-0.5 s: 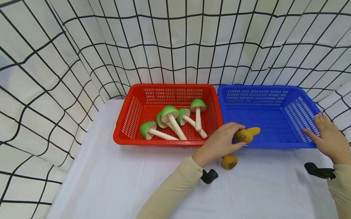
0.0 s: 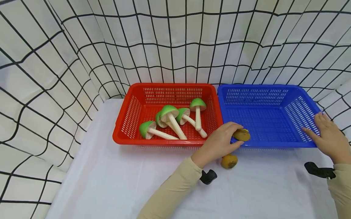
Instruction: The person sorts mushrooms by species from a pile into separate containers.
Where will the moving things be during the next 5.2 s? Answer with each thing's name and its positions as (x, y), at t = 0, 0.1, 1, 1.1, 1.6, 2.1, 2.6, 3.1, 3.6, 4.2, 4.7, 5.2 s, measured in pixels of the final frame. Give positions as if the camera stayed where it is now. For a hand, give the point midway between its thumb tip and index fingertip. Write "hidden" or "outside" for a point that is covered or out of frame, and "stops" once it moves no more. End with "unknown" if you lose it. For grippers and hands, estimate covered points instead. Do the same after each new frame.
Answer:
yellow mushroom with dark brown cap: (242, 135) (238, 135) (233, 114) stops
yellow mushroom with brown-spotted cap: (229, 160) (229, 160) (229, 160) (229, 160) (229, 157) (229, 157) (229, 158) (229, 158) (230, 158) (234, 161) (239, 164) (245, 165)
left hand: (236, 135) (235, 136) (233, 156) (231, 159) (221, 160) (222, 160) (222, 160) (222, 161) (223, 162) (227, 166) (232, 170) (237, 172)

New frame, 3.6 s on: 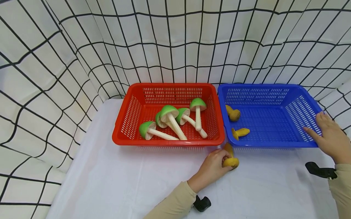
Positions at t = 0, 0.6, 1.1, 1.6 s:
yellow mushroom with brown-spotted cap: (230, 159) (234, 162) (240, 165) (245, 166)
left hand: (224, 163) (227, 167) (232, 170) (238, 172)

